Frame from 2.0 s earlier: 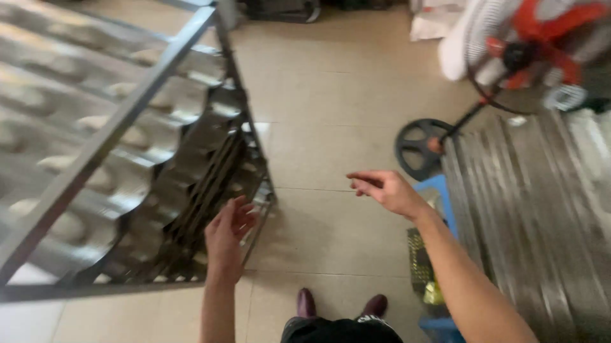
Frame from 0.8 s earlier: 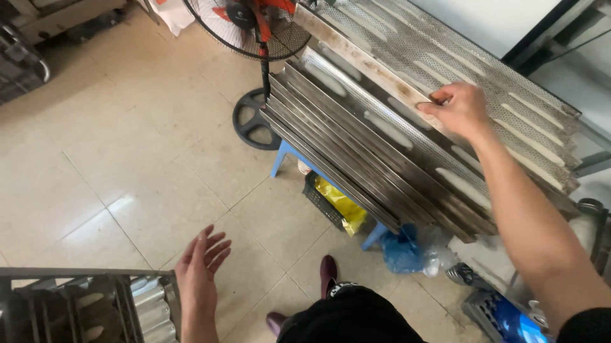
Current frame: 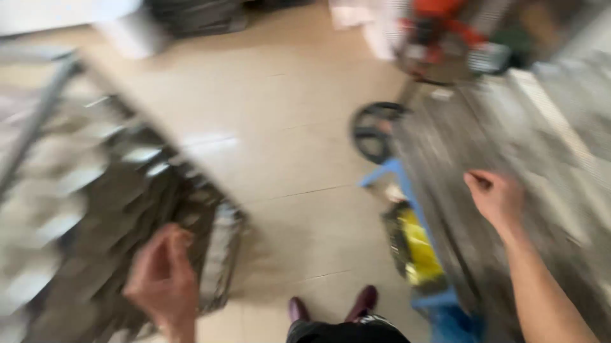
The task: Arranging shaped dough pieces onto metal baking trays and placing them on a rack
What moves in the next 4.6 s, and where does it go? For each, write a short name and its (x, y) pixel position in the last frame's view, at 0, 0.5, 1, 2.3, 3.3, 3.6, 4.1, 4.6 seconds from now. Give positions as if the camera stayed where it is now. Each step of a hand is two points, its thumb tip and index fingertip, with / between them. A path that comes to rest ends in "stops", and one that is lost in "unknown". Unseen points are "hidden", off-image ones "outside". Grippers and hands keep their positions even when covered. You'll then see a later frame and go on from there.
perforated metal baguette tray: hidden (200, 242) (225, 234) (374, 262) (430, 224) (422, 216) stops
dough piece: hidden hidden hidden (348, 82) (348, 82) (348, 82) (319, 63) (339, 69)
left hand: (165, 233)/(168, 231) (33, 247)/(5, 323) (70, 216)/(39, 271) unknown
right hand: (466, 176)/(468, 174) (256, 201)/(254, 197) (204, 213)/(212, 215) outside outside outside (309, 61)/(314, 50) (331, 71)/(338, 52)

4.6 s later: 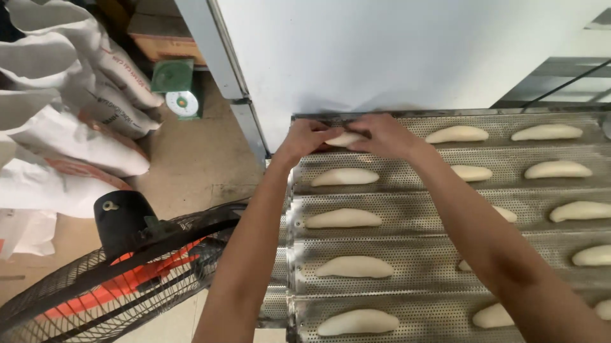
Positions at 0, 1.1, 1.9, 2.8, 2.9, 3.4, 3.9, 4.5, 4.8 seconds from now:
dough piece: (343, 219) (343, 219) (343, 219) (343, 219) (343, 219) (322, 222) (345, 208) (353, 217) (348, 217)
dough piece: (354, 268) (354, 268) (354, 268) (354, 268) (354, 268) (354, 268) (354, 268) (354, 268) (337, 266)
left hand: (340, 129)/(330, 131) (320, 138)/(310, 132) (354, 167)/(345, 169) (323, 174)/(318, 171) (322, 177)/(318, 174) (322, 198)/(320, 199) (355, 212)/(343, 201) (322, 218)/(307, 210) (324, 240)/(317, 235)
right hand: (347, 147)/(341, 128) (381, 137)/(376, 128) (346, 188)/(345, 174) (380, 178)/(379, 169) (383, 176)/(380, 168) (323, 234)/(317, 222) (364, 228)/(358, 208) (385, 229)/(380, 214) (339, 281)/(330, 269)

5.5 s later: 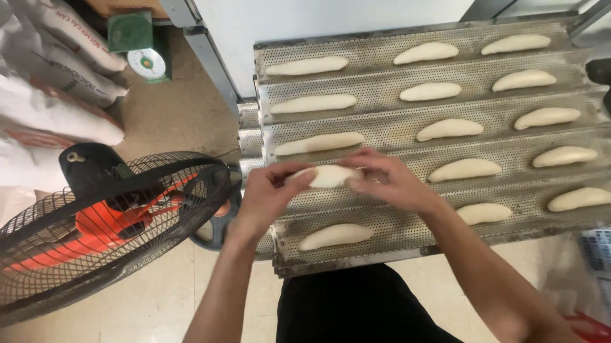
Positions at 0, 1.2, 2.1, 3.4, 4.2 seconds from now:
dough piece: (325, 176) (332, 186) stops
dough piece: (336, 236) (318, 244) (344, 245) (487, 181) (487, 181)
dough piece: (426, 52) (426, 52) hidden (418, 52) (454, 33)
left hand: (315, 174)/(313, 169) (320, 228)/(318, 224) (319, 245)/(317, 232) (442, 33)/(420, 39) (466, 16)/(442, 21)
right hand: (342, 189)/(332, 170) (315, 259)/(312, 245) (379, 243)/(375, 224) (427, 60)/(419, 50) (484, 29)/(474, 16)

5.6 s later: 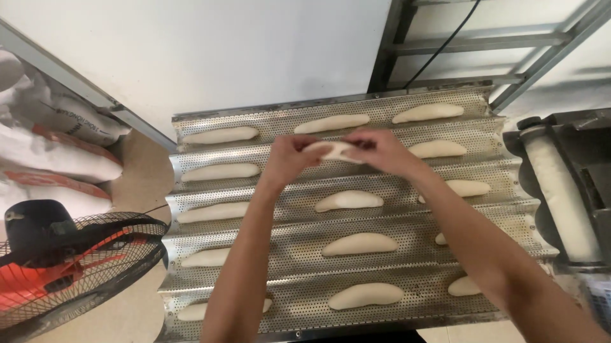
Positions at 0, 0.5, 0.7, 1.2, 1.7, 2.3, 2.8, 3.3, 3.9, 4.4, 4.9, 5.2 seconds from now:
dough piece: (359, 245) (359, 245) (359, 245) (359, 245) (359, 245) (359, 245) (359, 245) (359, 245) (335, 249) (360, 244) (352, 245) (350, 245)
left hand: (334, 151)/(328, 144) (312, 157)/(309, 152) (303, 160)/(301, 153) (305, 164)/(297, 155) (304, 167)/(303, 162) (352, 205)/(345, 196) (324, 206)/(322, 197) (311, 205)/(306, 199) (326, 242)/(326, 239) (365, 253)/(355, 242) (328, 254)/(321, 245) (321, 252)/(303, 245)
right hand: (344, 157)/(340, 145) (363, 155)/(359, 145) (371, 153)/(370, 144) (375, 154)/(374, 146) (346, 186)/(339, 177) (356, 214)/(353, 194) (371, 205)/(365, 191) (381, 205)/(379, 194) (338, 264)/(331, 250) (370, 263)/(367, 240) (383, 251)/(380, 236) (391, 252)/(388, 242)

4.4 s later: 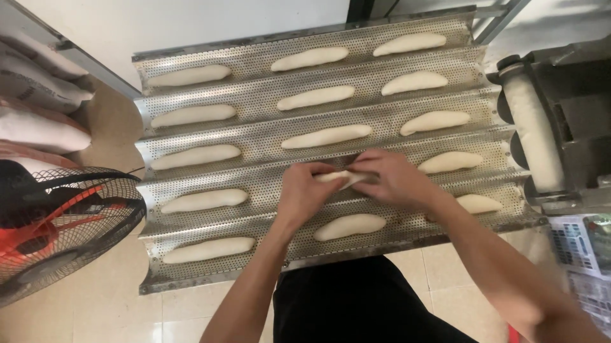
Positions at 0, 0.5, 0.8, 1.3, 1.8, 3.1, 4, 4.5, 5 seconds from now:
dough piece: (349, 227) (349, 227) (349, 227) (329, 234) (349, 225) (343, 224) stops
dough piece: (410, 44) (410, 44) (410, 44) (410, 44) (410, 44) (410, 44) (422, 35) (434, 34) (427, 37)
left hand: (347, 178)/(337, 172) (310, 183)/(303, 178) (303, 184)/(285, 181) (329, 217)/(329, 219) (355, 239)/(345, 222) (340, 203)/(338, 197) (447, 19)/(427, 19) (428, 28)/(412, 25) (422, 31)/(407, 38)
right hand: (352, 190)/(348, 170) (365, 177)/(362, 164) (373, 179)/(369, 170) (331, 249)/(328, 239) (369, 239)/(362, 217) (428, 151)/(423, 139) (447, 35)/(440, 21) (468, 24)/(463, 12) (423, 80)/(415, 71)

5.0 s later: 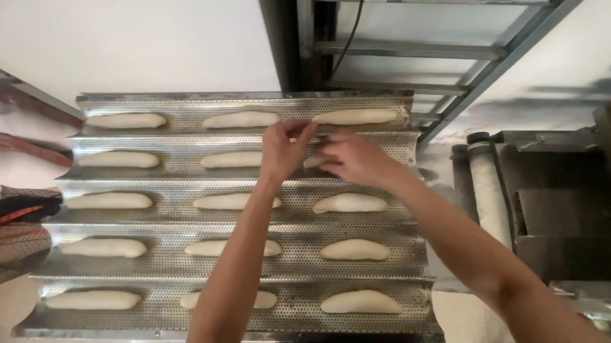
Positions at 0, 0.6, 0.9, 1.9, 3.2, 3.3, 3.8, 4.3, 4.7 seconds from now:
dough piece: (323, 159) (342, 149) (360, 155) stops
dough piece: (350, 203) (350, 203) (350, 203) (355, 205) (368, 201) (367, 205) (363, 215) stops
dough piece: (354, 251) (354, 251) (354, 251) (354, 251) (354, 251) (354, 251) (359, 248) (369, 241) (361, 242)
left hand: (321, 123)/(315, 124) (345, 148)/(339, 139) (341, 154)/(339, 142) (346, 195)/(345, 198) (333, 205)/(324, 200) (331, 207)/(323, 200) (353, 252)/(349, 245) (369, 271)/(363, 249) (336, 266)/(331, 252)
right hand: (321, 169)/(319, 157) (354, 164)/(352, 146) (384, 164)/(383, 148) (343, 218)/(339, 200) (405, 211)/(401, 195) (400, 217)/(397, 199) (346, 281)/(346, 261) (381, 269)/(378, 243) (399, 265)/(402, 249)

